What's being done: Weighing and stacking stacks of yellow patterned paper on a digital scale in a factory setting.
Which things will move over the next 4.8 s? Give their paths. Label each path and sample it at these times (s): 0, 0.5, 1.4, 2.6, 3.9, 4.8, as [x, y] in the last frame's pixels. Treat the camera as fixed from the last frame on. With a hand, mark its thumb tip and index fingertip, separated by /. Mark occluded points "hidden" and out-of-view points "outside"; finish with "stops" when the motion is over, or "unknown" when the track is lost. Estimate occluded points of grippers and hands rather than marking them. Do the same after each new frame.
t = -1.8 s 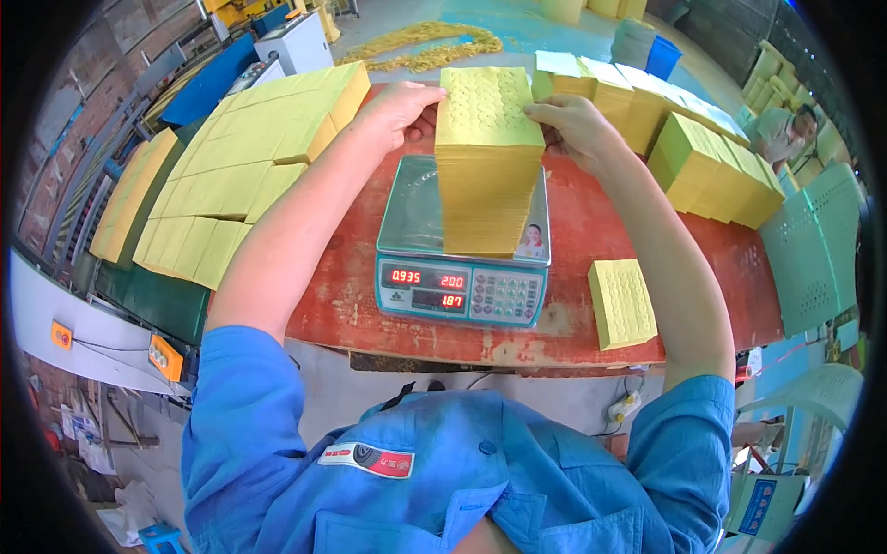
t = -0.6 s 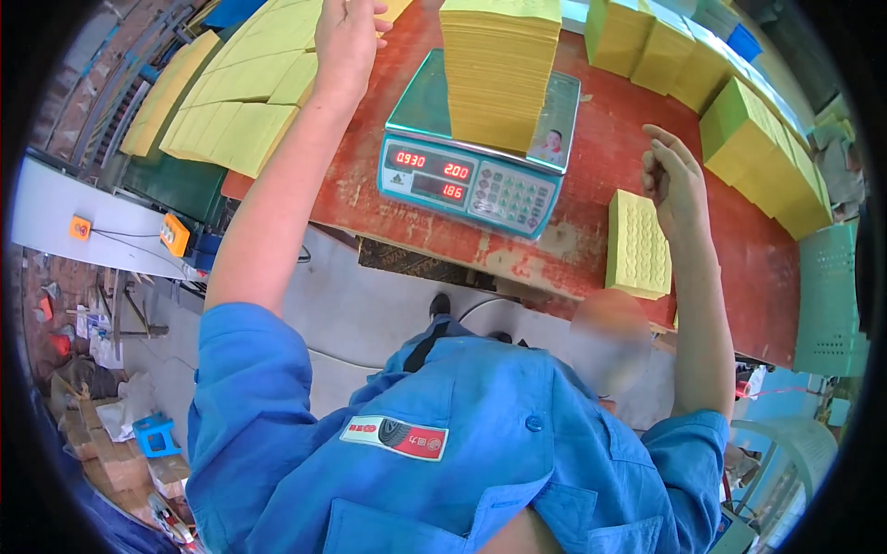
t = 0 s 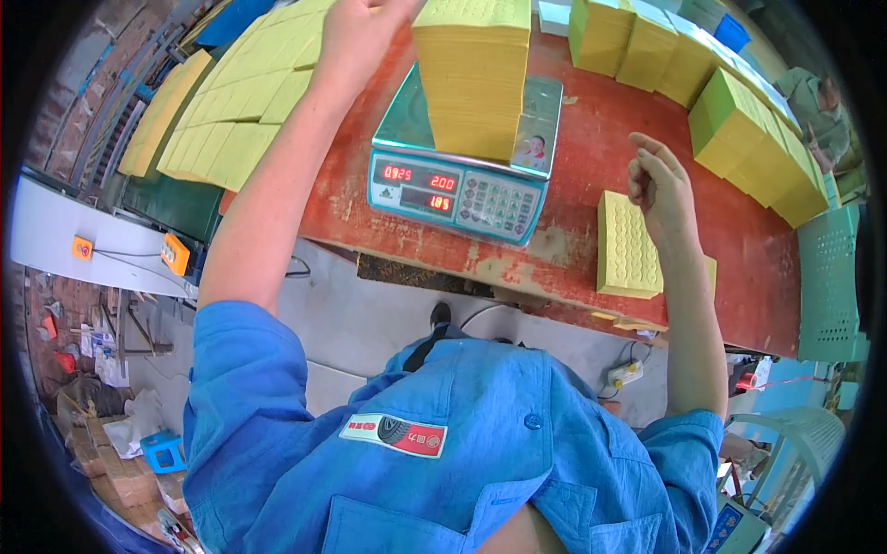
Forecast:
thin sheaf of yellow paper: hidden [479, 8] [569, 103] [632, 243] [635, 231] hidden
thin sheaf of yellow paper: hidden hidden hidden hidden outside [638, 239]
left hand: outside [461, 38]/[464, 24] [561, 169]/[569, 150] [611, 268]/[598, 228] [467, 26]/[469, 27] [539, 334]/[546, 312]
right hand: [642, 155]/[632, 141] [627, 164]/[618, 151] [624, 104]/[597, 95] [657, 256]/[664, 236] [600, 238]/[599, 222] [661, 246]/[655, 219]

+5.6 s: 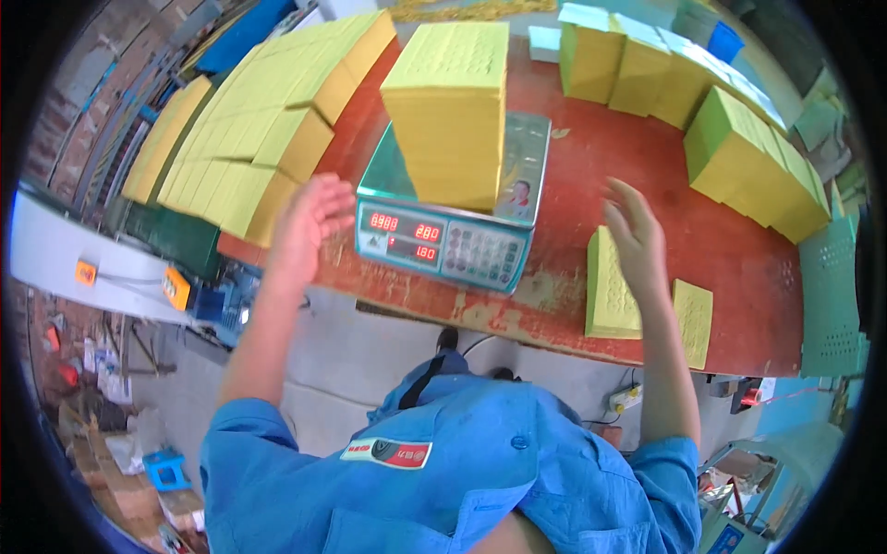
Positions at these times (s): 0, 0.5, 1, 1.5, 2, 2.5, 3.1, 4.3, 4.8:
tall yellow paper stack: [450, 114] [453, 119] [456, 138] [593, 109] [661, 129] [693, 138] [690, 123] [681, 126] [681, 126]
yellow paper stack: [258, 204] [258, 204] [258, 204] [258, 204] [258, 204] [258, 204] [258, 204] [265, 206] [290, 244]
left hand: [325, 181]/[344, 181] [430, 65]/[447, 88] [430, 84]/[452, 112] [531, 52]/[552, 70] [649, 101]/[644, 113] [682, 113]/[659, 127] [684, 101]/[664, 117] [254, 191]/[245, 178] [286, 246]/[279, 213]
right hand: [613, 208]/[615, 183] [522, 109]/[500, 115] [483, 254]/[468, 249] [632, 207]/[622, 201] [678, 182]/[667, 177] [656, 213]/[657, 211] [657, 177]/[659, 177] [425, 260]/[414, 255] [326, 319]/[326, 309]

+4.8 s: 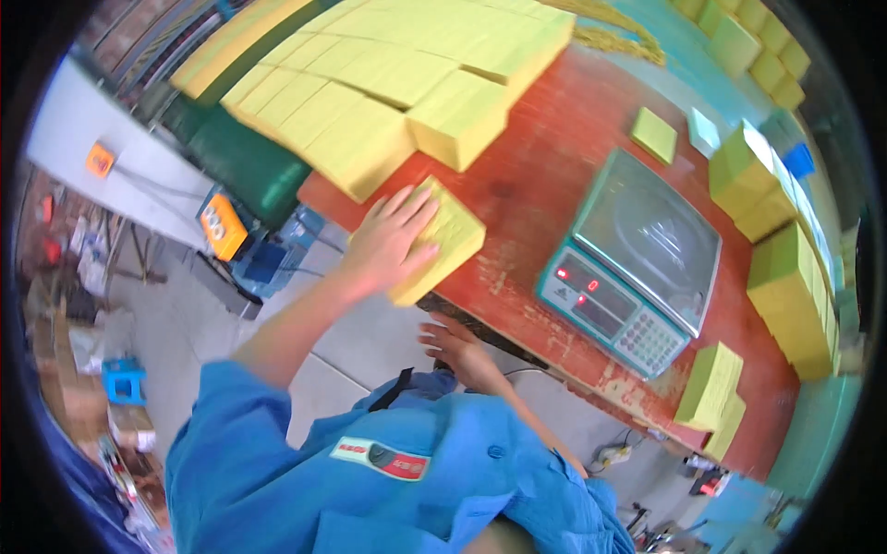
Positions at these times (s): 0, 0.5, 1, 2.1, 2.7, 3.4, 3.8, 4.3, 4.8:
yellow paper stack: [430, 242] [504, 261] [704, 226] [673, 263] stops
yellow paper stack: [459, 119] [459, 119] [459, 119] [491, 195] [437, 253] [417, 276] [703, 200] [734, 189] [730, 195]
left hand: [431, 247]/[433, 201] [461, 259]/[474, 242] [672, 220]/[695, 218] [479, 226]/[514, 177] [377, 265]/[406, 276] [376, 285]/[395, 269] [624, 201]/[638, 177] [723, 145]/[700, 149] [708, 139]/[686, 148]
right hand: [437, 339]/[430, 322] [504, 377]/[543, 311] [699, 267]/[729, 224] [576, 256]/[598, 196] [455, 273]/[490, 233] [467, 302]/[492, 275] [723, 238]/[694, 222] [737, 205]/[721, 204] [731, 211]/[714, 208]

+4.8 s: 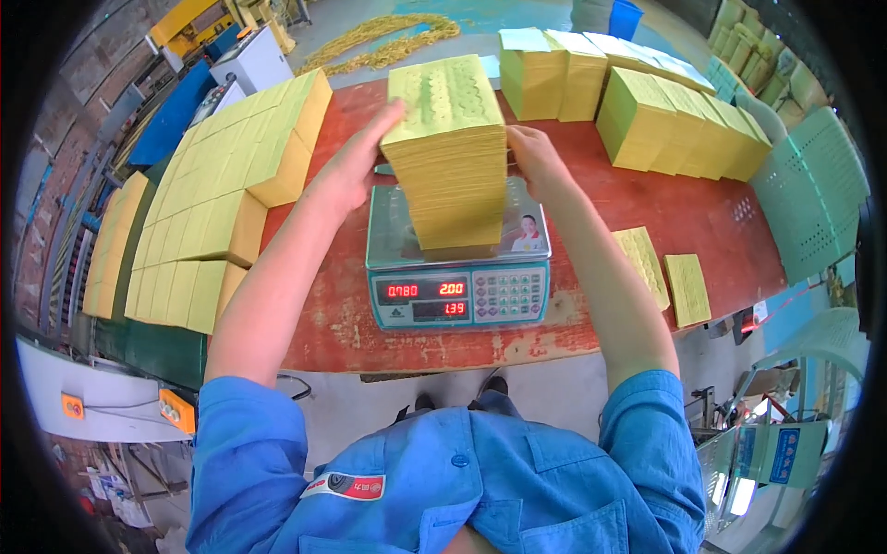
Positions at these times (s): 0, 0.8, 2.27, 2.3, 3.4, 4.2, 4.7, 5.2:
thin sheaf of yellow paper: hidden hidden [441, 96] [441, 96] [583, 236] [607, 329] [664, 339] [674, 293]
left hand: [393, 106]/[409, 120] [315, 199]/[328, 189] [382, 201]/[395, 170] [394, 185]/[406, 152] [560, 291]/[575, 282] [578, 328]/[576, 340] [649, 345]/[647, 356] [661, 300]/[660, 306]
right hand: [496, 127]/[483, 138] [565, 188]/[547, 177] [573, 302]/[566, 300] [571, 303]/[565, 301] [609, 298]/[575, 278] [632, 346]/[630, 332] [689, 346]/[685, 344] [701, 295]/[703, 286]

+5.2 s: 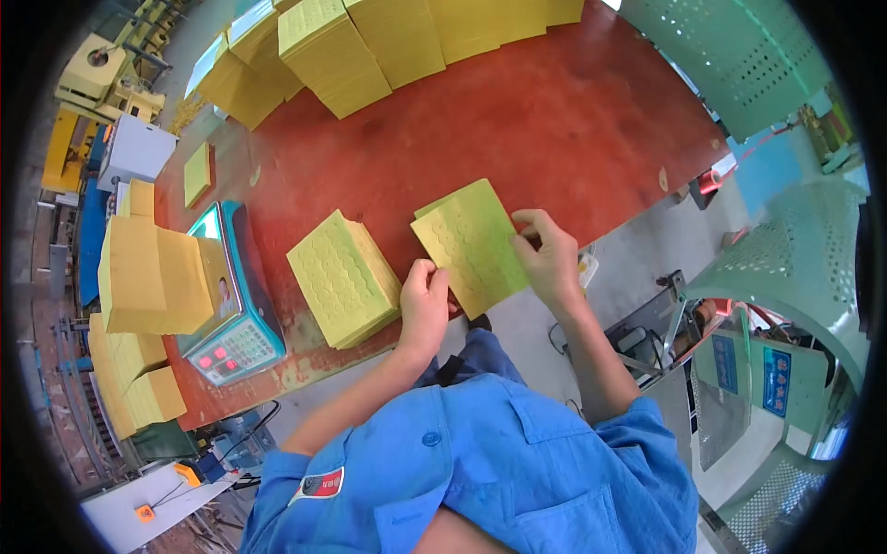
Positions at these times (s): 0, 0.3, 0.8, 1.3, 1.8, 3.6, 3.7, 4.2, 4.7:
yellow paper stack: [184, 283] [184, 283] [184, 283] [184, 283] [184, 283] [252, 236] [307, 179] [293, 156] [297, 137]
yellow paper stack: [132, 274] [132, 274] [132, 274] [132, 274] [132, 274] [155, 228] [200, 160] [223, 144] [263, 92]
thin sheaf of yellow paper: [473, 247] [472, 244] [474, 242] [485, 231] [463, 242] stops
left hand: [446, 269]/[447, 276] [436, 259]/[436, 265] [453, 274]/[432, 248] [491, 291]/[486, 263] [371, 382]/[393, 358] [150, 276]/[130, 233] [164, 222]/[168, 169] [180, 157]/[208, 144] [244, 104]/[264, 113]
right hand: [518, 238]/[521, 222] [514, 235]/[516, 215] [512, 232]/[516, 215] [528, 220]/[531, 220] [503, 204]/[500, 207] [281, 245]/[279, 242] [341, 190]/[329, 189] [321, 142]/[311, 156] [325, 156]/[330, 145]

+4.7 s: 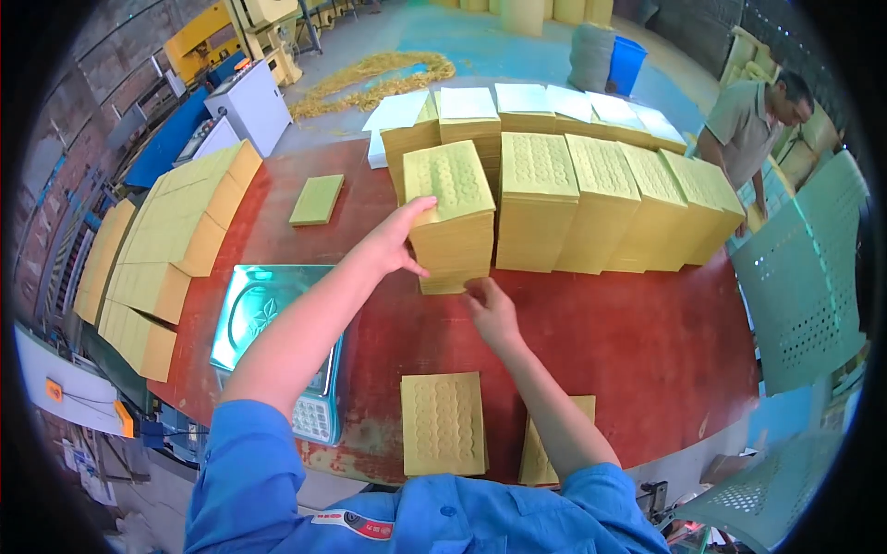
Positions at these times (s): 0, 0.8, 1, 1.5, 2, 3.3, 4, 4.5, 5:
yellow paper stack: [455, 263] [445, 236] stops
yellow paper stack: [197, 245] [197, 245] [214, 240] [221, 242] [235, 267] [192, 387] [228, 314] stops
yellow paper stack: [162, 291] [162, 291] [162, 291] [162, 291] [166, 303] [124, 348] [151, 303] [160, 301] [160, 301]
yellow paper stack: hidden [210, 206] [210, 206] [210, 206] [210, 206] [210, 206] [210, 206] [210, 206] [233, 209]
left hand: [430, 199]/[431, 212] [226, 254]/[219, 231] [191, 244]/[190, 238] [219, 235]/[206, 217] [231, 277]/[221, 243] [169, 388]/[189, 369] [193, 322]/[196, 308] [197, 262]/[196, 258] [223, 225]/[220, 213]
right hand: [465, 293]/[471, 282] [333, 432]/[320, 409] [238, 452]/[230, 438] [224, 453]/[220, 437] [235, 443]/[225, 435] [204, 450]/[178, 416] [228, 368]/[216, 324] [194, 224]/[196, 206] [218, 198]/[223, 188]

